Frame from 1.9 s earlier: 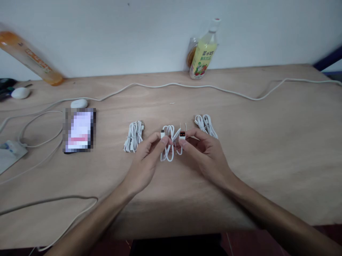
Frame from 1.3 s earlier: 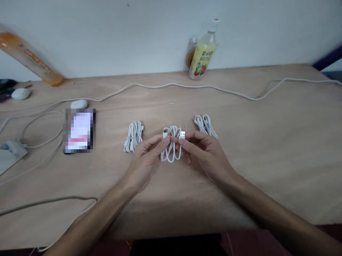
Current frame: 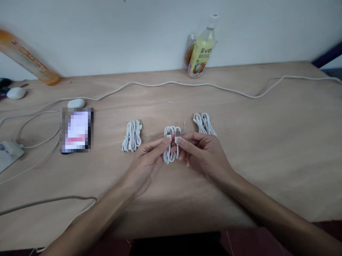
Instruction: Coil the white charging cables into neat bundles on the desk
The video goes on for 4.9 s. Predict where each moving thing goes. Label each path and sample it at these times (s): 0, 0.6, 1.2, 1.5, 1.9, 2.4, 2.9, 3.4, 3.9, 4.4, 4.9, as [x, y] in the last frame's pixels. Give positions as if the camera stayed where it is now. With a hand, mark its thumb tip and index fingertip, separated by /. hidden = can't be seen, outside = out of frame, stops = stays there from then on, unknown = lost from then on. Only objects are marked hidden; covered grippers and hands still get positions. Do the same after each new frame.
left hand: [176, 135]/[185, 148] [177, 138]/[183, 142] stops

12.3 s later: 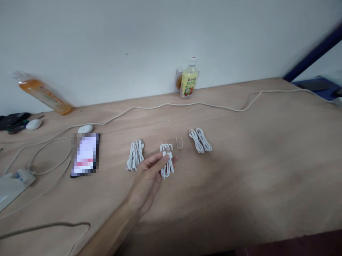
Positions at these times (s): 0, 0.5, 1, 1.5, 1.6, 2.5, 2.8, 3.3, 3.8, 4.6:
coiled white USB charging cable: [167, 160] [167, 160] [163, 158] [160, 156] [161, 157] [163, 158] stops
left hand: [173, 154]/[171, 154] [173, 154]/[172, 154] [170, 152]/[169, 151] stops

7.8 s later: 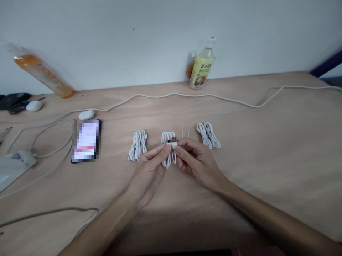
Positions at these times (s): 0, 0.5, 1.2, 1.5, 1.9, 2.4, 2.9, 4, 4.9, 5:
left hand: [175, 145]/[179, 147] [175, 145]/[179, 148] [175, 144]/[180, 150] [174, 144]/[179, 151] [175, 145]/[179, 150] [175, 144]/[179, 148] [175, 144]/[179, 148] [174, 145]/[179, 150] [173, 142]/[174, 142] [174, 144]/[174, 141]
right hand: [172, 146]/[175, 158] [172, 146]/[176, 158] [172, 146]/[176, 158] [172, 146]/[177, 159] [172, 147]/[176, 159] [172, 147]/[177, 159] [172, 147]/[178, 161] [172, 147]/[178, 161] [181, 139]/[183, 152] [182, 139]/[184, 151]

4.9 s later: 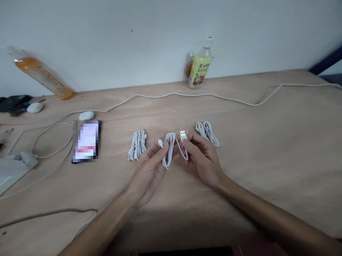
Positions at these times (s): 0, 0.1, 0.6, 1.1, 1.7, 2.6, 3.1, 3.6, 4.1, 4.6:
coiled white USB charging cable: [171, 149] [171, 149] [171, 149] [170, 151] [169, 153] [167, 151] [168, 155] stops
left hand: [172, 141]/[173, 141] [173, 143]/[173, 141] [171, 142]/[176, 142] [175, 144]/[177, 142] [174, 143]/[176, 149] [173, 144]/[170, 144] [177, 148]/[171, 148] stops
right hand: [180, 139]/[182, 151] [180, 138]/[183, 150] [182, 136]/[181, 152] [184, 135]/[175, 150] [174, 146]/[180, 152] [173, 146]/[175, 150] [169, 151]/[180, 154] stops

